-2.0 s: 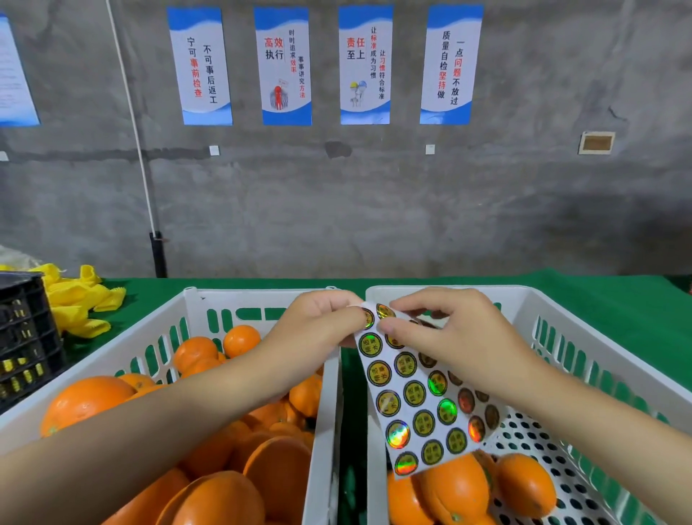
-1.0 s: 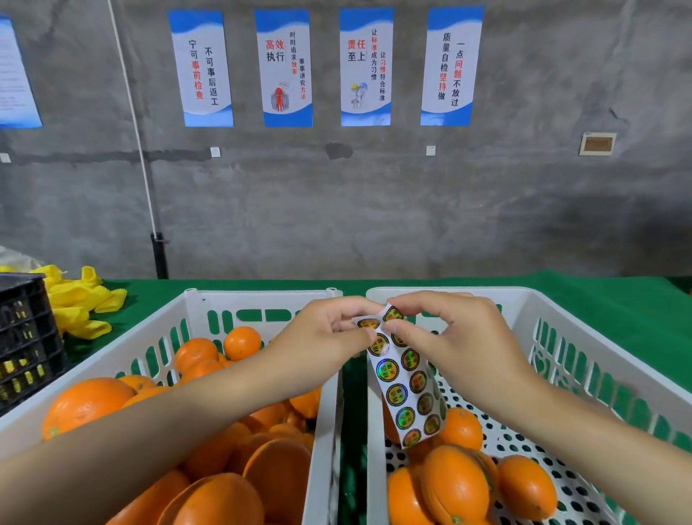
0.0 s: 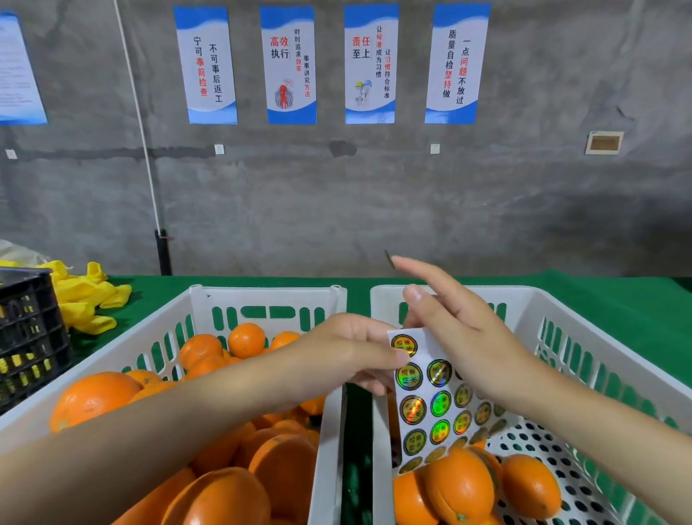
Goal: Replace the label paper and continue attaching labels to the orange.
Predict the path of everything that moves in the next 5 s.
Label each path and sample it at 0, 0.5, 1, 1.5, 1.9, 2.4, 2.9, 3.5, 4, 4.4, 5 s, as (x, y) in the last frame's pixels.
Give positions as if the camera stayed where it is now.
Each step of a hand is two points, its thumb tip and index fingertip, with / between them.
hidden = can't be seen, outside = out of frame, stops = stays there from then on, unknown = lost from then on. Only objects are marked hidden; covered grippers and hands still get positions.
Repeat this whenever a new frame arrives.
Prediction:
sheet of round holographic labels: (438, 401) (461, 410) (519, 446) (507, 450) (504, 440) (496, 416) (472, 448) (469, 440) (474, 447) (480, 450) (484, 415)
orange: (283, 472) (283, 472) (279, 450) (275, 425) (338, 306) (360, 331) (365, 335) (378, 334) (388, 337) (387, 354) (408, 367)
round holographic label: (389, 259) (386, 333) (376, 365) (377, 361) (382, 318) (378, 320) (374, 329) (387, 336) (396, 347) (400, 345) hidden
left hand: (404, 355)/(416, 370) (299, 372)/(297, 381) unknown
right hand: (407, 287)/(386, 255) (403, 322)/(385, 327) (403, 359)/(374, 366) (399, 356)/(374, 361) (400, 332)/(378, 311) (404, 333)/(375, 315) (384, 326)/(373, 326) (392, 317)/(393, 303) (388, 326)/(376, 317) (386, 346)/(382, 353) (423, 270)/(417, 318)

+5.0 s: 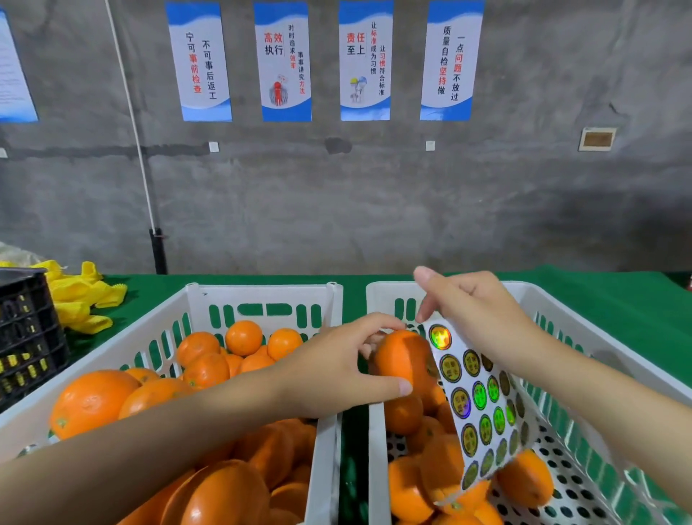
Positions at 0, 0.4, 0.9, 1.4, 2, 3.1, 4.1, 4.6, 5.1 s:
sheet of round holographic labels: (476, 406) (475, 429) (470, 423) (432, 398) (436, 393) (474, 452) (467, 467) (470, 469) (476, 467)
orange: (402, 360) (408, 425) stops
round holographic label: hidden (421, 349) (419, 344) (385, 307) (389, 318) (386, 314) (379, 338) stops
left hand: (414, 384)/(416, 326) (399, 331)/(417, 352) (410, 351)/(415, 360) (379, 313)/(389, 318) (383, 324)/(396, 321) (373, 313)/(382, 331) (249, 406)/(287, 392) unknown
right hand: (416, 266)/(412, 313) (408, 295)/(420, 339) (415, 282)/(421, 329) (396, 317)/(385, 312) (393, 316)/(379, 324) (394, 307)/(392, 329) (386, 326)/(381, 348) stops

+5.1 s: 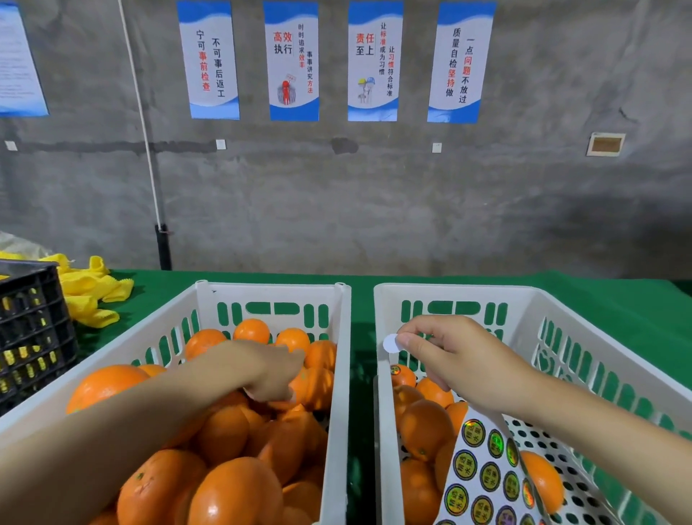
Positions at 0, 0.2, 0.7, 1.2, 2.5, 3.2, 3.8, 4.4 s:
sheet of round holographic labels: (487, 471) (478, 472) (507, 449) (516, 455) (502, 459) (495, 454) (416, 365) (430, 377)
orange: (287, 388) (313, 323) (384, 321) (384, 321) (432, 426) (426, 445) stops
round holographic label: (391, 343) (396, 332) (422, 290) (406, 306) hidden hidden (424, 470) (424, 470)
round holographic label: hidden hidden hidden hidden hidden (457, 384) (399, 306) (403, 310)
left hand: (296, 391)/(298, 359) (323, 326)/(310, 300) (396, 340)/(382, 289) (390, 323)/(387, 289) (432, 417)/(449, 381) (451, 394)/(440, 404) (392, 316)/(402, 332) (392, 324)/(407, 335)
right hand: (398, 329)/(394, 352) (405, 321)/(397, 338) (425, 289)/(422, 293) (406, 318)/(399, 312) (426, 287)/(406, 289) (422, 278)/(409, 307) (409, 310)/(396, 295) (399, 318)/(398, 304)

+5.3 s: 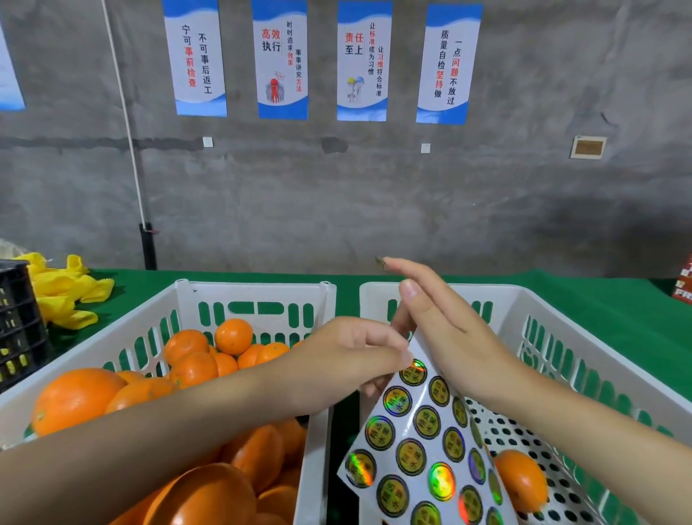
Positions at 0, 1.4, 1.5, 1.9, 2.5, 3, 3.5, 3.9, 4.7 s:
sheet of round holographic labels: (427, 438) (484, 453) (485, 454) (477, 445) (469, 421) (474, 427) (469, 434) (468, 427) (459, 397)
orange: (256, 457) (271, 409) (272, 406) (315, 290) (347, 315) (352, 316) (352, 322) (347, 324) (356, 334)
round holographic label: (382, 263) (354, 361) (355, 360) (361, 333) (382, 292) (369, 302) (358, 323) (360, 314) hidden
right hand: (405, 283)/(377, 262) (367, 362)/(352, 356) (366, 360)/(352, 353) (378, 340)/(360, 331) (399, 300)/(378, 290) (400, 309)/(366, 298) (389, 329)/(359, 321) (384, 318)/(360, 312) (421, 273)/(404, 274)

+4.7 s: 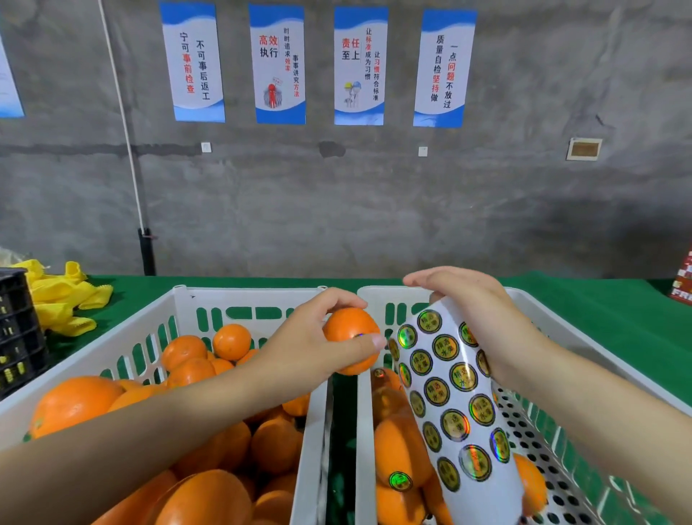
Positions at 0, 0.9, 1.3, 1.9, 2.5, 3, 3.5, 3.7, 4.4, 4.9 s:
sheet of round holographic labels: (454, 401) (472, 431) (452, 434) (396, 355) (381, 349) (379, 348) (386, 356) (391, 349) (423, 432) (439, 433)
orange: (351, 339) (397, 393) (394, 398) (389, 405) (389, 405) (389, 405) (389, 405) (389, 405) hidden hidden
round holographic label: hidden hidden (414, 363) (377, 313) (373, 320) (374, 325) (375, 328) (376, 300) (373, 302) (365, 325)
left hand: (385, 338)/(370, 298) (421, 419)/(432, 372) (416, 379)/(422, 365) (370, 324)/(389, 326) (369, 326)/(371, 344) (369, 324)/(370, 350) (370, 307)/(367, 342) (356, 299)/(361, 327) (387, 337)/(380, 360) (305, 298)/(278, 320)
right hand: (416, 277)/(399, 279) (399, 290)/(381, 298) (390, 284)/(378, 311) (384, 320)/(377, 307) (383, 324)/(371, 314) (377, 327)/(368, 312) (380, 327)/(376, 327) (380, 322)/(377, 324) (392, 295)/(376, 300) (386, 315)/(371, 319)

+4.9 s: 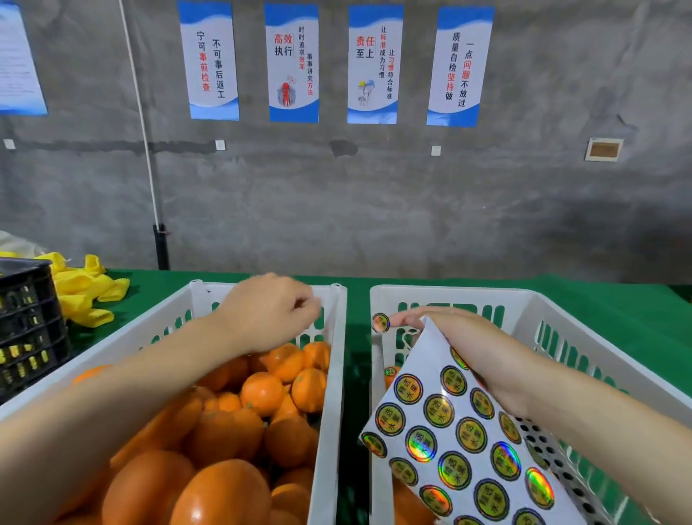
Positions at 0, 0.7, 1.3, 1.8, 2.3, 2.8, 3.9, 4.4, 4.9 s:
sheet of round holographic labels: (454, 433) (474, 450) (480, 452) (474, 449) (474, 452) (471, 447) (470, 437) (465, 442) (419, 381)
orange: (211, 368) (211, 370) (326, 278) (370, 336) (371, 338) (382, 342) (409, 380) hidden hidden
round holographic label: (381, 323) (371, 354) (379, 307) (386, 325) (387, 330) (394, 344) hidden hidden hidden
left hand: (320, 295)/(293, 316) (210, 393)/(218, 354) (347, 303)/(317, 254) (392, 368)/(377, 308) (392, 368)/(382, 308) (401, 378)/(402, 305) (401, 375)/(414, 358) (435, 374)/(420, 399) (385, 327)/(408, 320)
right hand: (402, 313)/(387, 317) (389, 337)/(372, 346) (400, 317)/(381, 311) (391, 323)/(390, 327) (388, 324)/(392, 318) (395, 316)/(386, 301) (409, 296)/(401, 305) (418, 289)/(404, 293) (399, 323)/(394, 306)

